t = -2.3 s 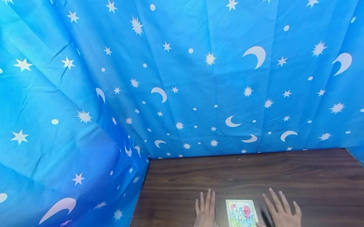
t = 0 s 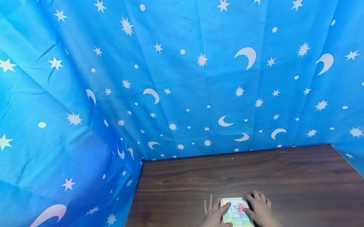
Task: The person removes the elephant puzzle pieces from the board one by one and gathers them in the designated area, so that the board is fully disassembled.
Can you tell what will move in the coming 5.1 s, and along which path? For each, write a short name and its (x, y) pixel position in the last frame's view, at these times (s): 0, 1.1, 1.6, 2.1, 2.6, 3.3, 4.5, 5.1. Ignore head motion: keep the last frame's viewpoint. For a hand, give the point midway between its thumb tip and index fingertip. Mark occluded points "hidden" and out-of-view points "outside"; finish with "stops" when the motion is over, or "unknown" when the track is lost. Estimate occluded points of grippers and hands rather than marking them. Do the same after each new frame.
white and pink corner puzzle piece: (241, 205) (243, 201) (249, 201) (255, 199) (261, 199) (276, 200) (283, 200) (284, 201)
left hand: (235, 213) (232, 210) (228, 211) stops
right hand: (245, 204) (248, 203) (253, 201) (259, 200) (267, 200) (282, 201) (288, 201) (286, 198)

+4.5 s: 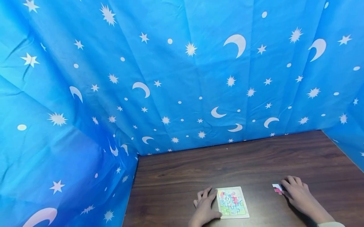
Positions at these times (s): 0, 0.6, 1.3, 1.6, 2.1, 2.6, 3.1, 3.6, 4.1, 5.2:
light blue and pink edge puzzle piece: (229, 192) (229, 192) (229, 192) (229, 192) (229, 192) (229, 192) (228, 192) (228, 192) (228, 191) (237, 184)
right hand: (282, 188) (280, 185) (248, 183) (243, 186) (235, 194) (234, 194) (234, 194) (235, 193) (235, 192) (243, 184)

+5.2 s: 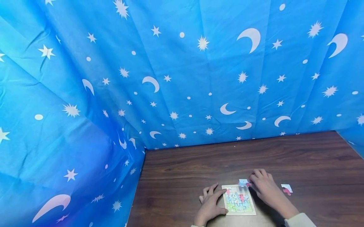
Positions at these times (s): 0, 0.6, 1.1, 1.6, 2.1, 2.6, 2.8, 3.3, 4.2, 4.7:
light blue and pink edge puzzle piece: (244, 182) (255, 184) (265, 186) (271, 188) stops
right hand: (251, 183) (263, 185) (272, 187) (278, 189) (278, 189) (278, 189) (276, 188) (255, 186) (234, 192) (233, 194)

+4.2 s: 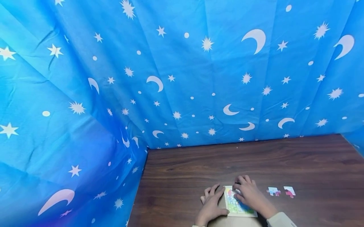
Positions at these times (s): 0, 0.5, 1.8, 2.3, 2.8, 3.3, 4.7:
yellow and pink corner puzzle piece: (230, 192) (230, 191) (235, 187) (243, 184) (255, 186) (257, 190) hidden
right hand: (236, 193) (235, 195) (240, 190) (249, 186) (260, 188) (262, 192) (252, 201)

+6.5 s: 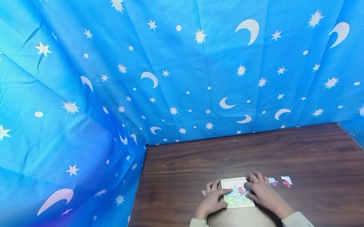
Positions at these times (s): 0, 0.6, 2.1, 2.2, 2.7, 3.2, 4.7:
pink and blue-green edge puzzle piece: (242, 190) (243, 190) (263, 185) (265, 185) (277, 187) (289, 193) hidden
left hand: (232, 197) (232, 197) (227, 191) stops
right hand: (247, 191) (247, 191) (267, 186) (269, 186) (282, 187) (294, 193) (266, 186)

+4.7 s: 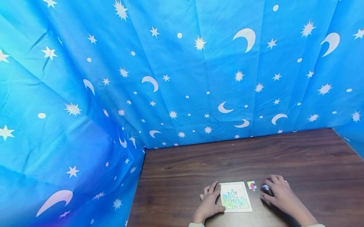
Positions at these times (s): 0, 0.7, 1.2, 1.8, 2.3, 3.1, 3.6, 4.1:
pale blue and white interior puzzle piece: (233, 195) (233, 195) (233, 195) (233, 194) (234, 195) (239, 192) (249, 191) (259, 191)
left hand: (225, 196) (225, 196) (227, 199) (229, 202) (229, 203) (228, 200) (225, 196) unknown
right hand: (264, 190) (243, 196) (236, 198) (237, 198) (239, 199) (243, 193) (251, 191) (262, 191)

